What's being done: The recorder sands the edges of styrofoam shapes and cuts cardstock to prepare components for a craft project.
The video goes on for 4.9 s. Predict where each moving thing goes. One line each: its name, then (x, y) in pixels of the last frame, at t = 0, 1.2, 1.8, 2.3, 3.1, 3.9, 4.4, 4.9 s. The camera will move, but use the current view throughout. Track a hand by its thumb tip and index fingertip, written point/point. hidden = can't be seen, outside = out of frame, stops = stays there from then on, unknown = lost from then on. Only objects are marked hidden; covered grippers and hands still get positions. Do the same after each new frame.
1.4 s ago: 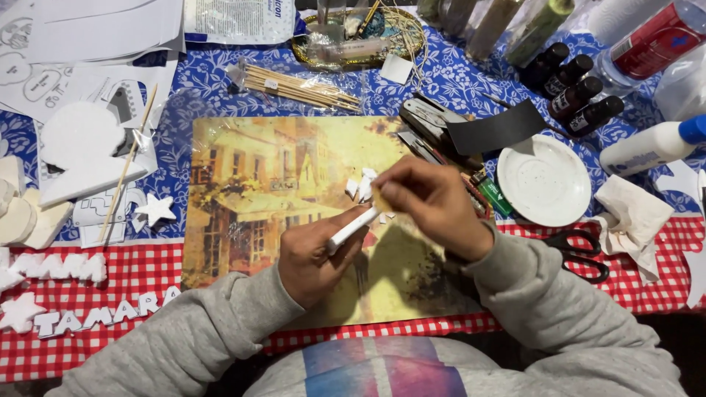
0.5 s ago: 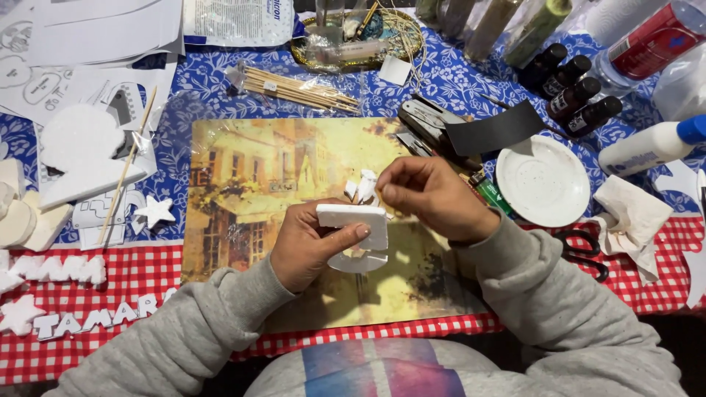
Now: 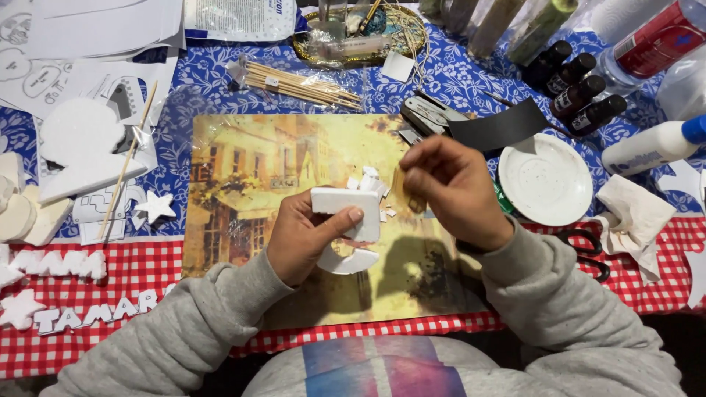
white styrofoam number 2: (347, 226) (346, 230) (348, 230) (355, 239) (347, 231) stops
small piece of sandpaper: (407, 190) (406, 182) (377, 205) (380, 214) (386, 213) (406, 180) (389, 210) (381, 205)
left hand: (354, 213)/(361, 203) (352, 209)/(357, 201) (354, 212)/(357, 208) (364, 221)/(367, 218) (354, 211)/(358, 208) (354, 215)/(355, 208) (351, 208)/(359, 203) (353, 208)/(363, 207)
right hand: (409, 180)/(404, 170) (399, 183)/(398, 171) (377, 197)/(380, 191) (375, 200)/(378, 194) (379, 200)/(383, 195) (404, 167)/(405, 163) (384, 207)/(387, 197) (383, 209)/(386, 196)

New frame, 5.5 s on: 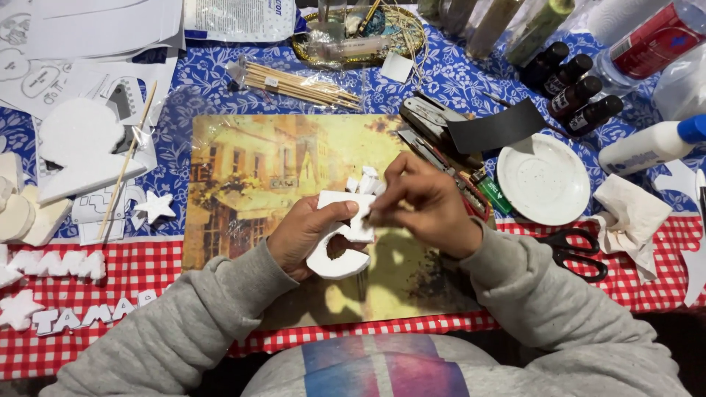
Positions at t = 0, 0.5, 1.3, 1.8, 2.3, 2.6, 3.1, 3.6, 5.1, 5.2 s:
white styrofoam number 2: (342, 233) (344, 234) (343, 233) (346, 237) (347, 233) (351, 237) (355, 232) (364, 226) (362, 236) (363, 230)
small piece of sandpaper: (371, 221) (399, 192) (375, 233) (383, 184) (388, 193) (391, 200) (390, 207) (394, 217) (375, 206) (396, 197)
left hand: (351, 206)/(364, 207) (352, 207)/(366, 209) (351, 207)/(363, 208) (356, 213)/(366, 215) (359, 217)/(362, 213) (362, 225)/(360, 223) (360, 232)/(364, 223) (352, 206)/(359, 183) (365, 246)/(369, 225) (364, 241)/(367, 218)
right hand: (377, 224)/(378, 212) (393, 193)/(396, 183) (381, 219)/(384, 213) (385, 186)/(386, 183) (390, 188)/(391, 185) (390, 186)/(392, 187) (384, 188)/(389, 193) (404, 208)/(398, 206) (382, 203)/(382, 194) (391, 199)/(391, 192)

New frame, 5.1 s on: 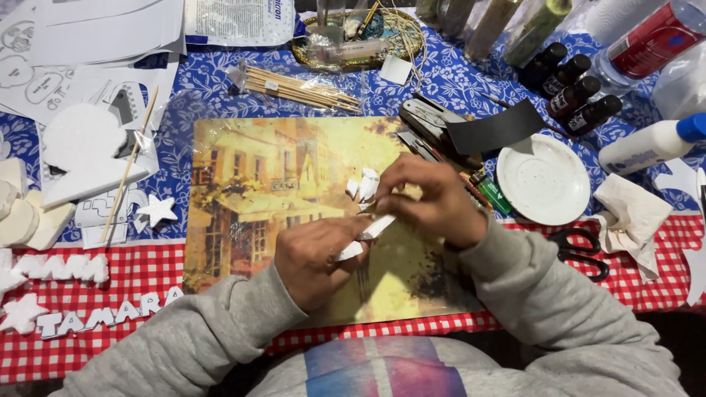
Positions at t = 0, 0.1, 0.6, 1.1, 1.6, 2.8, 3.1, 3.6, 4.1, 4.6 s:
small piece of sandpaper: (375, 207) (396, 199) (397, 207) (373, 227) (377, 225) (373, 227) (373, 230) (377, 219) (374, 225) (390, 197)
left hand: (364, 248)/(369, 227) (364, 243)/(367, 220) (364, 242)/(365, 217) (364, 245)/(368, 221) (366, 246)/(366, 231) (365, 247)/(359, 237) (364, 247)/(356, 240) (366, 246)/(363, 220) (363, 246)/(358, 239) (362, 241)/(362, 214)
right hand: (382, 205)/(382, 196) (391, 200)/(391, 193) (396, 204)/(395, 198) (381, 229)/(380, 219) (381, 229)/(380, 219) (379, 230)/(378, 221) (381, 231)/(379, 221) (382, 229)/(382, 217) (382, 230)/(382, 221) (399, 198)/(401, 191)

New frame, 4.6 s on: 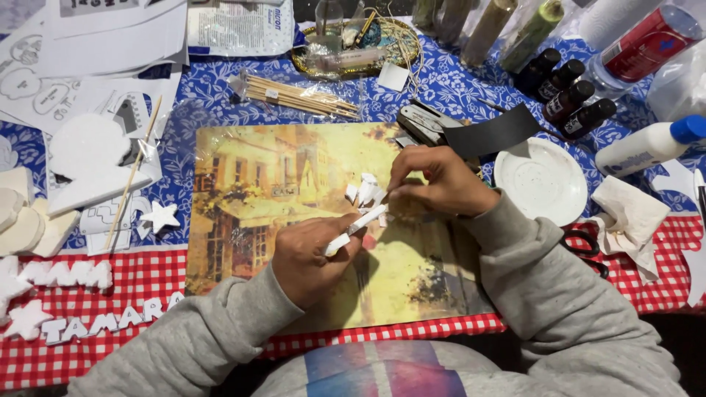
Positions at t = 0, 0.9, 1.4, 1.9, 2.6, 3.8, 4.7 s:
white styrofoam number 2: (355, 228) (348, 219) (350, 218) (350, 219) (338, 210) (329, 203) (333, 206)
small piece of sandpaper: (387, 197) (380, 188) (384, 172) (384, 187) (382, 205) (340, 202) (341, 205)
left hand: (360, 241)/(359, 215) (351, 224)/(352, 206) (353, 223)/(351, 206) (358, 230)/(342, 213) (357, 225)/(362, 199) (350, 222)/(359, 216) (352, 225)/(357, 222)
right hand: (396, 199)/(397, 192) (399, 185)/(384, 177) (401, 175)/(390, 167) (402, 190)/(391, 177) (374, 223)/(372, 211) (358, 226)/(351, 196) (363, 221)/(351, 199)

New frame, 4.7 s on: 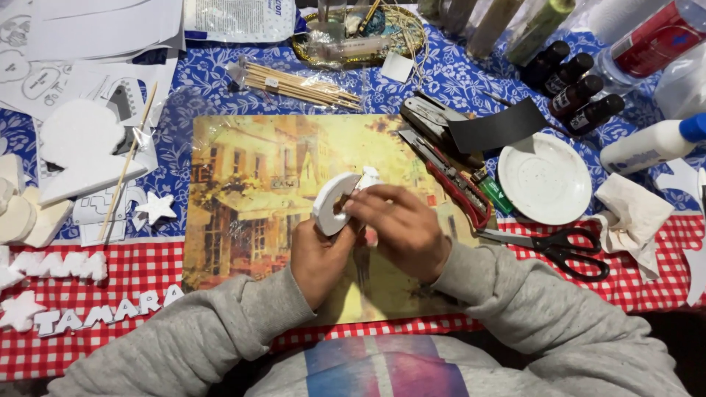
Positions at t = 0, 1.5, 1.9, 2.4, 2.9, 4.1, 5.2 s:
white styrofoam number 2: (335, 204) (338, 208) (342, 207) (345, 206) (345, 207) (339, 203) (356, 180)
small piece of sandpaper: (344, 203) (365, 185) (361, 188) (381, 179) (372, 194) (362, 195) (366, 193)
left hand: (354, 223)/(358, 220) (355, 225)/(361, 215) (357, 224)/(361, 204) (358, 223)/(364, 202) (356, 221)/(367, 205) (353, 219)/(360, 198) (327, 197)/(358, 188)
right hand: (366, 219)/(355, 197) (364, 213)/(367, 187) (388, 197)/(374, 182) (398, 200)/(387, 180) (393, 209)/(382, 194) (391, 207)/(376, 189) (383, 215)/(371, 195)

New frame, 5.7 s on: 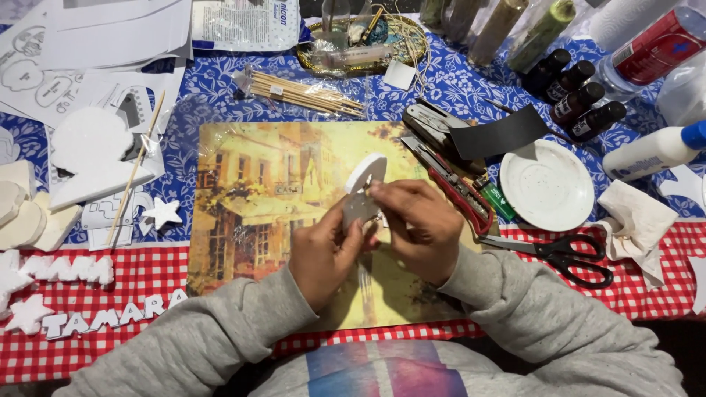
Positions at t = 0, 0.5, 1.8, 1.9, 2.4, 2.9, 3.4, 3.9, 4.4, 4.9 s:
small piece of sandpaper: (367, 187) (357, 201) (346, 209) (351, 204) (351, 202) (350, 204) (354, 205) (360, 210) (358, 214) (355, 218)
left hand: (360, 223)/(356, 196) (362, 229)/(359, 209) (361, 235)/(353, 225) (365, 234)/(355, 226) (361, 229)/(360, 224) (361, 230)/(356, 227) (359, 235)/(355, 228) (364, 239)/(359, 205) (360, 245)/(364, 206) (356, 241)/(360, 203)
right hand: (390, 209)/(378, 188) (377, 224)/(360, 204) (372, 230)/(358, 209) (373, 228)/(359, 207) (376, 229)/(361, 204) (376, 229)/(360, 207) (381, 225)/(362, 208) (390, 224)/(370, 209) (386, 227)/(369, 207) (389, 230)/(370, 212)

